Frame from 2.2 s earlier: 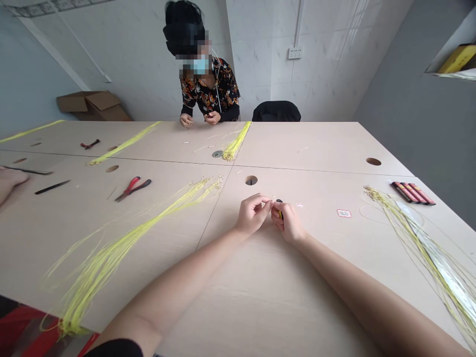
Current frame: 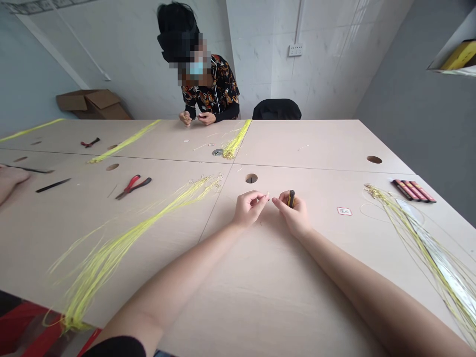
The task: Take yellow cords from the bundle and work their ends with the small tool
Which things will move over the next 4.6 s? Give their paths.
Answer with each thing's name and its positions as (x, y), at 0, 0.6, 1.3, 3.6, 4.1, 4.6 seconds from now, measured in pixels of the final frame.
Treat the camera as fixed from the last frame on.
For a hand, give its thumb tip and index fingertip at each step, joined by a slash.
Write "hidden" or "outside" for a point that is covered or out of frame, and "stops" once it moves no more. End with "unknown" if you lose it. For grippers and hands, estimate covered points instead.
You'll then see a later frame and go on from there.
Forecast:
small black and yellow tool: (292, 200) (290, 200) (288, 200) hidden hidden (451, 181)
thin yellow cord: (269, 197) (272, 198) (272, 199) hidden hidden (429, 242)
left hand: (268, 197)/(267, 205) (271, 197)/(270, 206) (271, 200)/(268, 209) (269, 204)/(271, 209) (269, 208)/(272, 213) (270, 209)/(272, 213)

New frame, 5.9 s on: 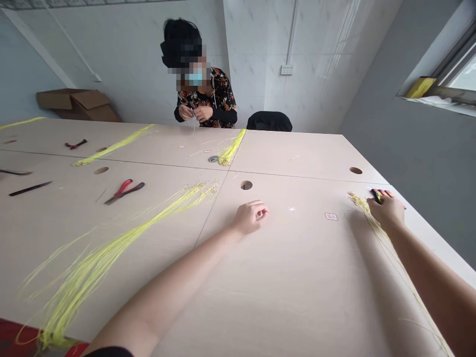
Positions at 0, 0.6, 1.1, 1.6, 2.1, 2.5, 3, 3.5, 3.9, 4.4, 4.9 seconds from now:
small black and yellow tool: (378, 196) (336, 189) (301, 192) (294, 194) (292, 193) (292, 194) (290, 195) (288, 197) (287, 199) (276, 211) (277, 209)
thin yellow cord: hidden hidden hidden hidden hidden (211, 192) (215, 192) (259, 209) stops
left hand: (265, 214)/(266, 218) (264, 215)/(266, 219) (265, 216)/(266, 220) (234, 191)/(233, 196) (209, 196)/(208, 197) (208, 194)/(208, 196) (215, 191)/(215, 195) (260, 201)/(258, 206) (266, 208)/(264, 212) (262, 202)/(259, 207) (264, 204)/(258, 209)
right hand: (369, 200)/(365, 199) (324, 190)/(326, 195) (289, 192)/(290, 195) (285, 198)/(284, 200) (284, 199)/(283, 201) (284, 199)/(282, 202) (282, 200)/(281, 202) (280, 200)/(279, 203) (280, 202)/(278, 205) (266, 217)/(267, 216) (265, 214)/(267, 212)

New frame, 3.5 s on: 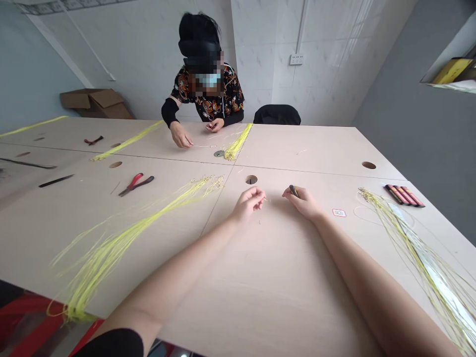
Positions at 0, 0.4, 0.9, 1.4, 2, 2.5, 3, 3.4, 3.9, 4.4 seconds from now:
small black and yellow tool: (294, 191) (293, 193) (281, 205) (281, 204) (281, 204) (283, 201) (289, 196) stops
thin yellow cord: (263, 202) (267, 207) (265, 202) (266, 203) stops
left hand: (264, 194)/(262, 199) (271, 202)/(268, 206) (267, 196)/(264, 201) (269, 198)/(262, 203) (270, 199)/(264, 205) (266, 197)/(263, 202) (273, 204)/(274, 206) (272, 203)/(269, 208) stops
right hand: (285, 194)/(284, 198) (285, 196)/(283, 199) (270, 211)/(272, 210) (269, 208)/(271, 206) (270, 206)/(269, 206) (270, 204)/(271, 206) (275, 201)/(276, 203) stops

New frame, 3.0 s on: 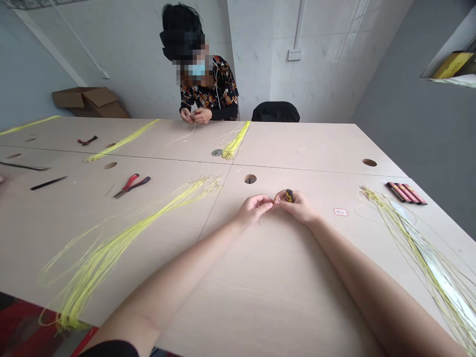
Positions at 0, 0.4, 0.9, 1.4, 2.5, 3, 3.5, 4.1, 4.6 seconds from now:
left hand: (273, 204)/(273, 207) (272, 203)/(268, 209) (272, 203)/(268, 208) (270, 201)/(266, 207) (272, 204)/(266, 209) (272, 204)/(266, 209) (270, 201)/(266, 207) (269, 203)/(262, 209) (270, 207)/(273, 195)

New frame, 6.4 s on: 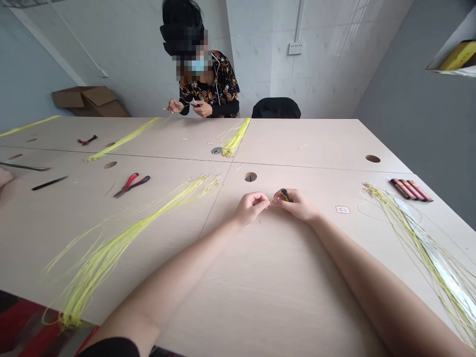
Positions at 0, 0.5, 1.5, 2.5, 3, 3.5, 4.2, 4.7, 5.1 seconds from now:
small black and yellow tool: (286, 195) (285, 195) (289, 190) (283, 197) (278, 201) (278, 205) (273, 204) (277, 206) (278, 206)
right hand: (273, 201)/(276, 205) (274, 201)/(276, 205) (277, 196)/(279, 200) (274, 194)/(281, 202) (271, 208)/(277, 210) (273, 203)/(280, 216) stops

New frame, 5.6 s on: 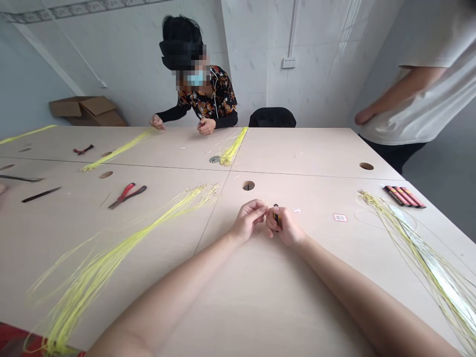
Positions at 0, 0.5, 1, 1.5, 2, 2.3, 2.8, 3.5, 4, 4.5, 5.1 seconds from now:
small black and yellow tool: (277, 214) (276, 216) (276, 215) (276, 216) (276, 215) (276, 215) (275, 214) (274, 214) (274, 210) (277, 208) (287, 205)
right hand: (272, 208)/(278, 225) (272, 212)/(278, 228) (271, 210)/(277, 226) (272, 211)/(277, 226) (270, 211)/(277, 225) (270, 211)/(278, 224) (270, 210)/(278, 225) (269, 208)/(277, 224) (267, 211)/(275, 223) (268, 209)/(276, 222) (274, 205)/(273, 205)

